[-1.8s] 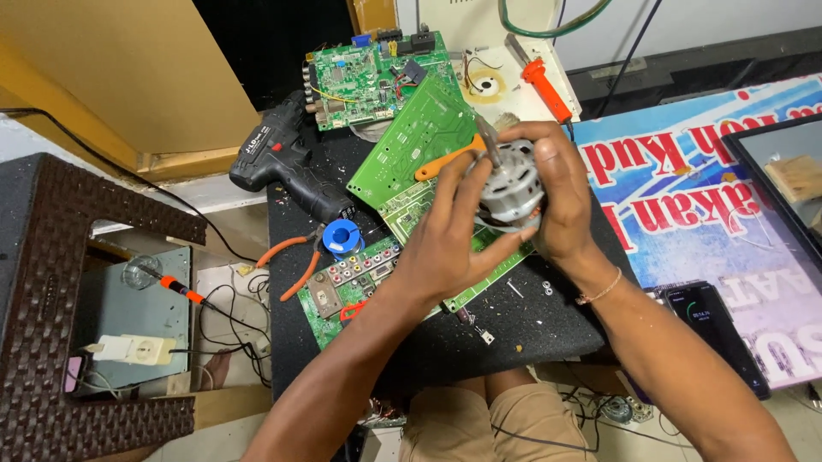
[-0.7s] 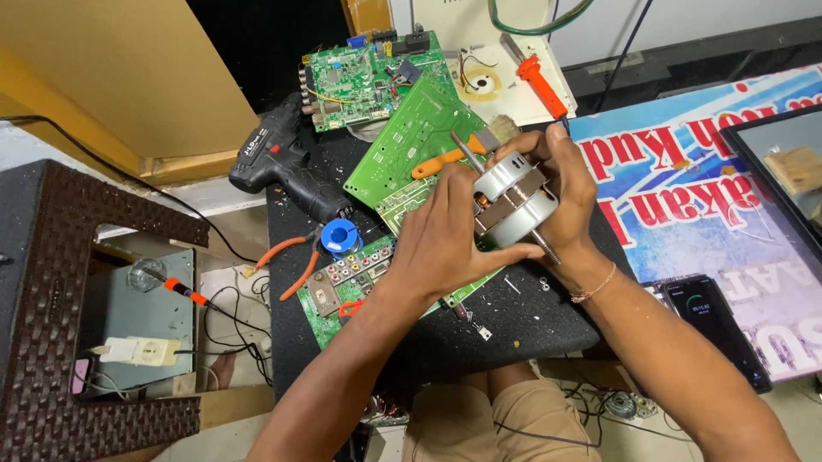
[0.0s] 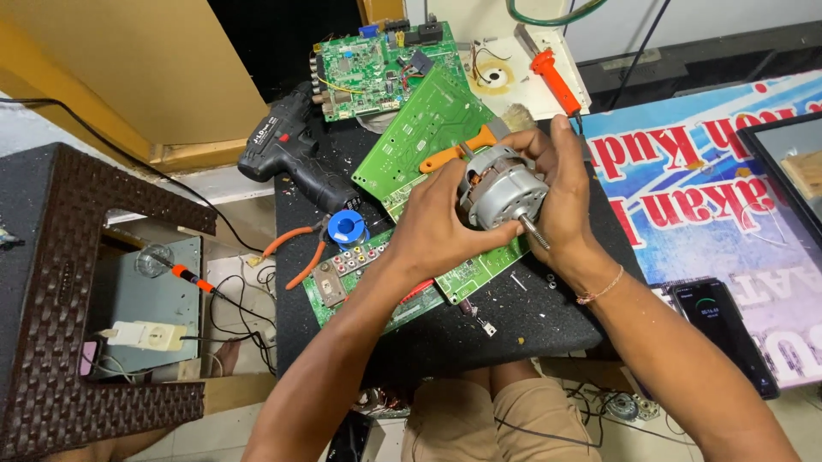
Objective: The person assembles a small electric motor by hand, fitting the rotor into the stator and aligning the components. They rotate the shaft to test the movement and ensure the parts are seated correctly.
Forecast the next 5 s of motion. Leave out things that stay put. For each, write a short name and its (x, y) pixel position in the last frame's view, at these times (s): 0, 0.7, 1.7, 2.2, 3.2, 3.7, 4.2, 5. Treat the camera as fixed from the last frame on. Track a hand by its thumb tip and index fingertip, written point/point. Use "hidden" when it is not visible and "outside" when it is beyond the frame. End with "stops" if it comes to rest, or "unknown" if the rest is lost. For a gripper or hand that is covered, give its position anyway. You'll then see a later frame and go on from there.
silver electric motor: (502, 190) (541, 192) (566, 199) (550, 216) (526, 210) (531, 213) (528, 215) (531, 192)
long silver screw: (519, 282) (519, 282) (532, 268) hidden hidden hidden hidden hidden
left hand: (514, 227)/(476, 189) (554, 242)/(503, 170) (526, 274)/(527, 274) (515, 222)/(524, 212) (511, 195)/(508, 185) (516, 208)/(516, 196) (519, 214)/(520, 205) (527, 210)/(529, 164)
right hand: (565, 119)/(497, 144) (605, 117)/(558, 154) (624, 112)/(556, 160) (588, 130)/(533, 183) (560, 137)/(505, 170) (569, 143)/(510, 176) (561, 152)/(504, 182) (575, 123)/(518, 150)

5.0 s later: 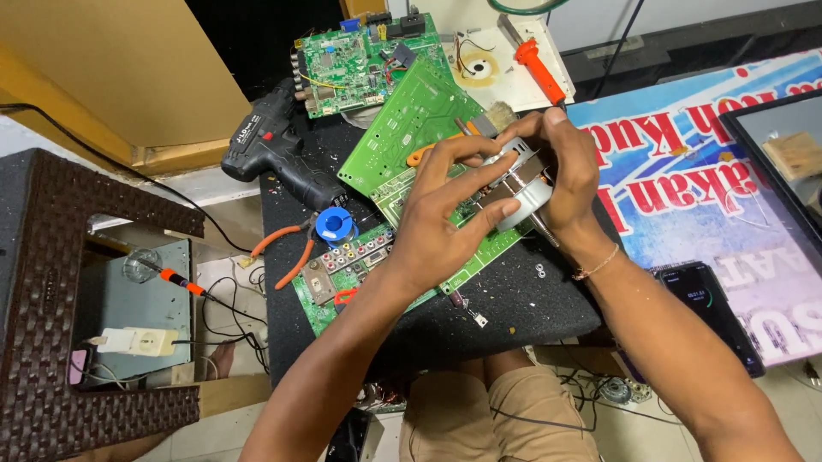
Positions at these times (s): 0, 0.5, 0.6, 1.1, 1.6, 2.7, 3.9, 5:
silver electric motor: (516, 184) (503, 184) (501, 184) (506, 177) (506, 175) (495, 162) (516, 137) (495, 152)
long silver screw: hidden hidden hidden (509, 168) (511, 177) (508, 164) hidden (497, 158)
left hand: (513, 201)/(513, 156) (504, 186)/(499, 156) (504, 188)/(496, 160) (523, 209)/(505, 139) (515, 211)/(511, 146) (491, 194)/(505, 147) (533, 275)/(530, 278) (500, 185)/(504, 180)
right hand: (557, 113)/(502, 142) (536, 115)/(487, 139) (532, 116)/(488, 143) (549, 106)/(499, 133) (543, 113)/(499, 126) (507, 146)/(496, 128) (552, 118)/(551, 115) (509, 147)/(509, 124)

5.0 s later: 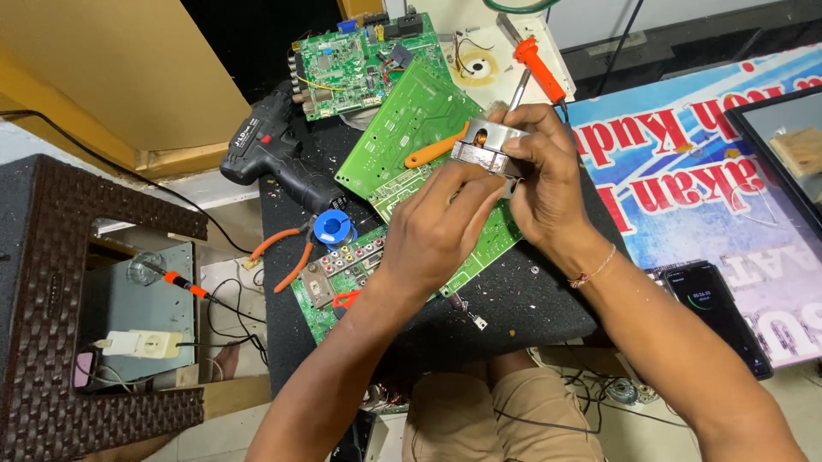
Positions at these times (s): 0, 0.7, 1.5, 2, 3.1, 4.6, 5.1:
left hand: (497, 187)/(501, 183) (491, 181)/(485, 174) (483, 183)/(475, 176) (485, 180)/(478, 173) (482, 178)/(474, 173) (488, 179)/(482, 170) (485, 179)/(484, 174)

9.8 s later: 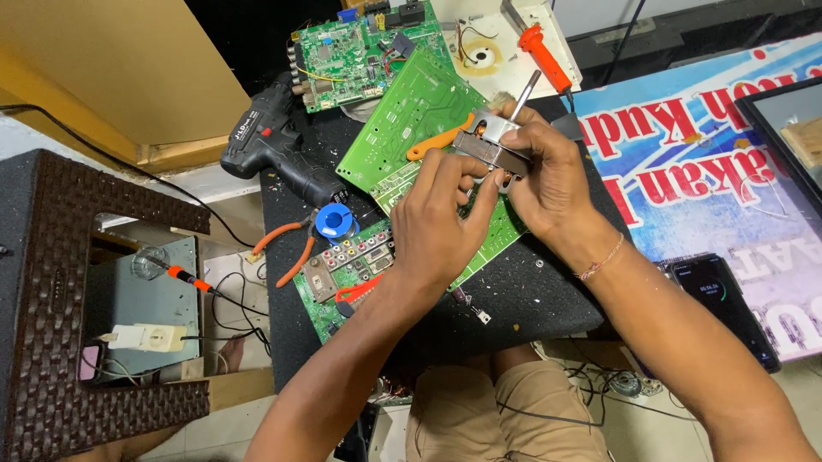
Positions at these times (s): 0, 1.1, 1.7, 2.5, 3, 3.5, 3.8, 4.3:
left hand: (498, 178)/(482, 176) (492, 177)/(483, 179) (493, 178)/(481, 178) (500, 187)/(482, 181) (504, 193)/(485, 181) (509, 200)/(494, 194) (513, 207)/(498, 205) (512, 211)/(502, 217)

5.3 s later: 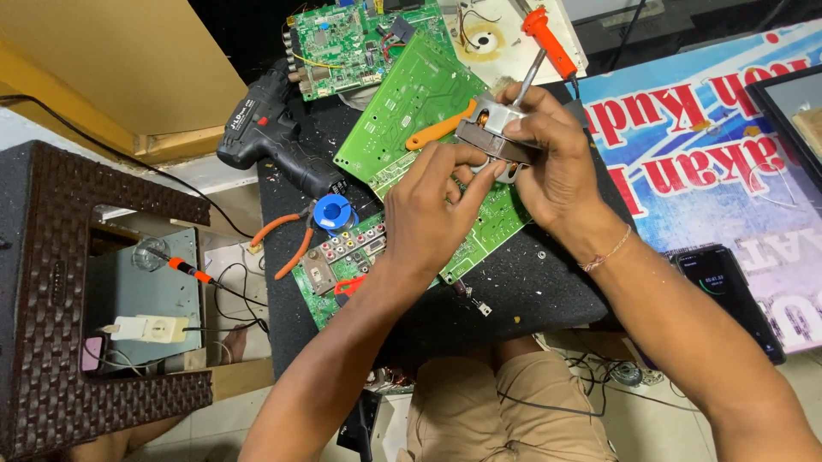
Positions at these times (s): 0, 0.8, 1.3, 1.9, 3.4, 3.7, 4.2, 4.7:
silver electric motor: (496, 141) (497, 139) (505, 129) (579, 96) (556, 114) (536, 137) (524, 163) (514, 174)
left hand: (499, 167)/(481, 166) (492, 163)/(487, 160) (484, 155)/(480, 162) (505, 184)/(495, 193) (552, 222)/(549, 218) (478, 160)/(484, 151) (477, 159)/(503, 155) (479, 173)/(486, 176)
right hand: (512, 131)/(511, 99) (505, 128)/(507, 97) (534, 108)/(542, 103) (634, 49)/(570, 55) (589, 51)/(528, 70) (560, 67)/(510, 85) (537, 97)/(496, 109) (521, 121)/(485, 129)

